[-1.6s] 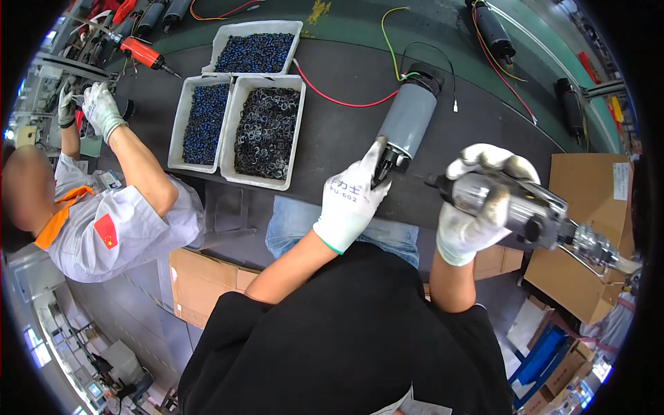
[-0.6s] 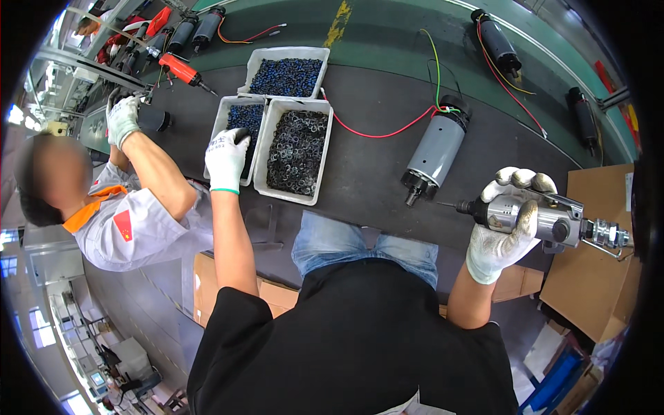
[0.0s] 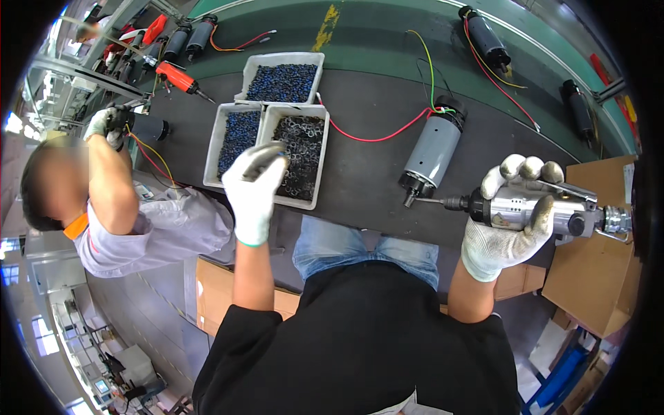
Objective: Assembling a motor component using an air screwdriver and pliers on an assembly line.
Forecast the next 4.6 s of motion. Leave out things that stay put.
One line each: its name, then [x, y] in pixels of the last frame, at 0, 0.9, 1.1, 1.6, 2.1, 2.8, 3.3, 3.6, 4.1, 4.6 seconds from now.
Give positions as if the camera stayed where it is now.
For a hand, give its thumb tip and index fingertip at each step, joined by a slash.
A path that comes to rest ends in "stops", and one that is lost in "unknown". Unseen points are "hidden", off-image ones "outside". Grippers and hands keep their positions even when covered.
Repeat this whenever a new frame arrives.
silver air screwdriver: [534, 211] [536, 213] [534, 212] [520, 206] [496, 194] [461, 194] [454, 192] [454, 193] [511, 163] [504, 146]
small blue-tipped screw: hidden [397, 209] [396, 209] [396, 211] [410, 191] hidden hidden hidden hidden hidden
left hand: [278, 158]/[273, 147] [391, 218]/[396, 202] [383, 215]/[393, 200] [392, 217]/[390, 206] [412, 212]/[397, 165] [420, 214]/[407, 162] [418, 213]/[407, 161] [420, 215]/[408, 164] [295, 178]/[289, 170] [301, 170]/[297, 163]
right hand: [548, 209]/[549, 160] [561, 218]/[565, 154] [558, 220]/[563, 156] [538, 215]/[542, 153] [481, 192]/[499, 150] [445, 188]/[469, 157] [440, 181]/[460, 155] [449, 190]/[464, 160] [500, 147]/[509, 133] [486, 144]/[500, 128]

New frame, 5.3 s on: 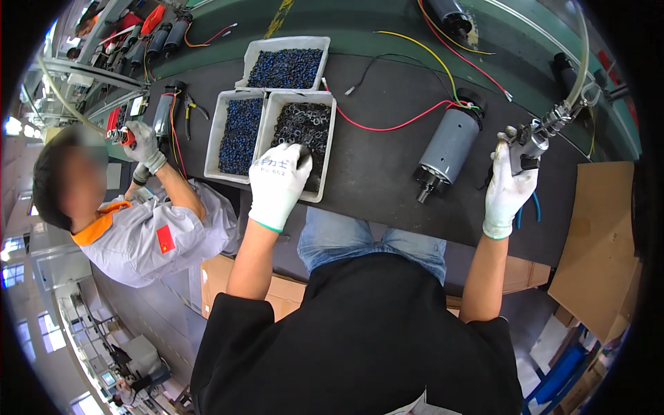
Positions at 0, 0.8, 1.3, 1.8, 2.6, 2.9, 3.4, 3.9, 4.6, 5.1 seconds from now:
silver air screwdriver: [527, 147] [521, 139] [523, 141] [524, 142] [493, 111] stops
blue-handled pliers: [529, 202] [529, 202] [529, 202] [529, 202] [529, 202] [529, 202] [529, 202] [526, 189] [497, 220] [496, 218]
small black retaining ring: hidden hidden hidden hidden hidden [346, 162] [417, 166] [486, 212] [483, 209] [480, 208]
left hand: [307, 159]/[303, 155] [300, 155]/[293, 157] [289, 157]/[284, 154] [305, 166]/[304, 159] [294, 163]/[289, 152] [337, 164]/[334, 154] [407, 161]/[404, 159] [483, 211]/[481, 214] [478, 202]/[476, 209] [480, 202]/[476, 209]
right hand: [504, 144]/[520, 128] [492, 143]/[508, 128] [493, 144]/[510, 128] [494, 145]/[511, 129] [374, 185]/[379, 164] [358, 172]/[361, 158] [431, 175]/[431, 166] [519, 202]/[532, 201] [493, 234]/[507, 231] [492, 231]/[504, 228]

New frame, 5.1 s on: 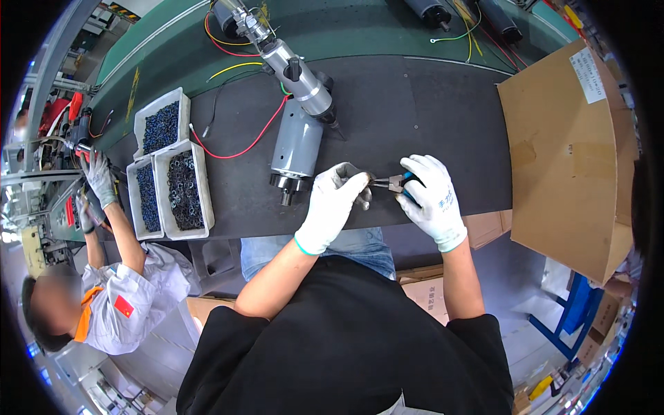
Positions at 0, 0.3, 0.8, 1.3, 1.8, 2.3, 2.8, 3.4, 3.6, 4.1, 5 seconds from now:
grey cylindrical motor with wires: [298, 140] [298, 140] [292, 126] [254, 188] [278, 205] [279, 207] [278, 209] [284, 215] [278, 212] [261, 239] [257, 238]
blue-handled pliers: [400, 184] [402, 188] [404, 183] [393, 188] [324, 183] [323, 182] [323, 186] [327, 192] [321, 207] [305, 209] [325, 211]
small black retaining ring: [371, 182] [374, 185] [380, 177] [332, 203] [272, 206] [273, 207] [271, 209] [275, 216] [268, 214] [259, 243] [278, 238]
left hand: [364, 175]/[365, 184] [367, 182]/[366, 187] [306, 141]/[270, 95] [284, 206]/[237, 155] [304, 225]/[248, 162] [302, 228]/[253, 164] [296, 225]/[251, 163] [306, 239]/[259, 169] [303, 237]/[248, 172] [291, 277]/[246, 189] unknown
right hand: [403, 199]/[412, 191] [402, 202]/[412, 193] [403, 196]/[411, 189] [396, 209]/[405, 191] [354, 213]/[345, 176] [360, 210]/[348, 169] [361, 222]/[349, 181] [367, 223]/[355, 187] [347, 233]/[348, 211] [346, 207]/[343, 190] [352, 234]/[338, 204]

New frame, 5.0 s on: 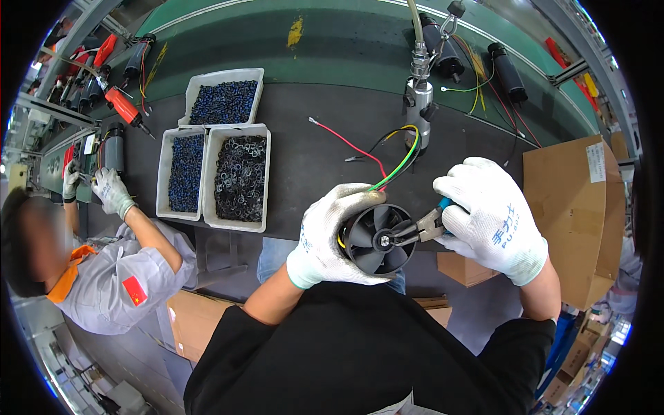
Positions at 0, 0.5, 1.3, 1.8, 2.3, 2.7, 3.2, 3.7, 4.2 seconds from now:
right hand: [446, 243]/[455, 220] [448, 234]/[449, 218] [460, 244]/[464, 222] [456, 232]/[457, 220] [445, 234]/[452, 218] [447, 238]/[459, 219] [441, 236]/[454, 218] [444, 230]/[449, 212] [453, 235]/[467, 229]

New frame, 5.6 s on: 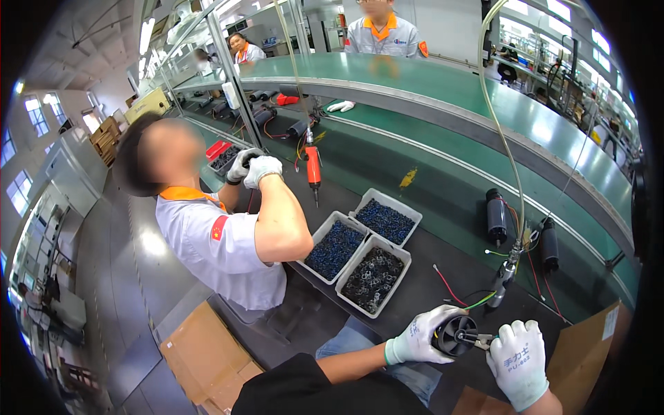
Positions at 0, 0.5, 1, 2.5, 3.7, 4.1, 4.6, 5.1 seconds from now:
grey cylindrical motor with wires: [454, 334] [452, 337] [451, 341] [456, 317] [450, 253] [425, 160] [377, 153] [399, 164]
grey cylindrical motor with wires: [497, 216] [497, 216] [497, 216] [497, 216] [497, 216] [497, 216] [497, 216] [480, 199]
blue-handled pliers: [486, 340] [484, 339] [483, 341] [493, 333] [511, 347] [510, 356] [511, 349] [521, 351]
left hand: [451, 357]/[462, 311] [445, 362]/[462, 315] [440, 366]/[464, 320] [449, 345]/[446, 286] [444, 242]/[445, 243] [423, 140]/[416, 147] [390, 162]/[377, 153] [469, 221]/[451, 189]
right hand: [489, 355]/[500, 354] [498, 346]/[504, 347] [497, 344]/[505, 345] [486, 343]/[492, 343] [506, 352]/[510, 354] [504, 361]/[509, 362] [502, 362]/[514, 361] [484, 286]/[495, 276]

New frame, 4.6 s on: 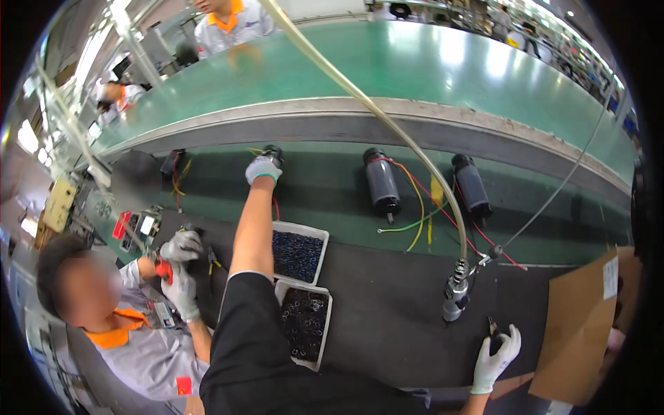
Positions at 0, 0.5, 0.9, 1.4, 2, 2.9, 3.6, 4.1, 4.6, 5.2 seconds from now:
silver air screwdriver: [455, 296] [450, 275] [489, 326] [488, 347] [477, 338] [480, 325] [495, 380] [500, 378] [506, 377] [493, 382]
grey cylindrical motor with wires: [269, 164] [293, 180] stops
grey cylindrical motor with wires: [382, 184] [381, 183] [392, 275] [392, 301] [399, 306] stops
blue-handled pliers: [494, 334] [500, 355] [500, 355] [500, 355] [500, 355] [500, 355] hidden hidden hidden hidden
small blue-tipped screw: hidden hidden hidden hidden hidden hidden [396, 365] [403, 365] [407, 368] [407, 373]
left hand: [292, 163]/[276, 157] [404, 201]/[370, 169] [406, 309]/[378, 259] [384, 355]/[364, 322] [347, 354]/[342, 331] [301, 243]/[296, 234] [394, 366]/[389, 351] [397, 372]/[393, 361] [402, 375]/[397, 364] [405, 380]/[399, 362]
right hand: [488, 347]/[502, 343] [437, 290]/[449, 273] [463, 318]/[474, 301] [467, 332]/[486, 316] [460, 325]/[483, 309] [460, 320]/[476, 304] [508, 363]/[524, 329] [515, 362]/[528, 328] [520, 362]/[531, 327] [504, 371]/[523, 334]

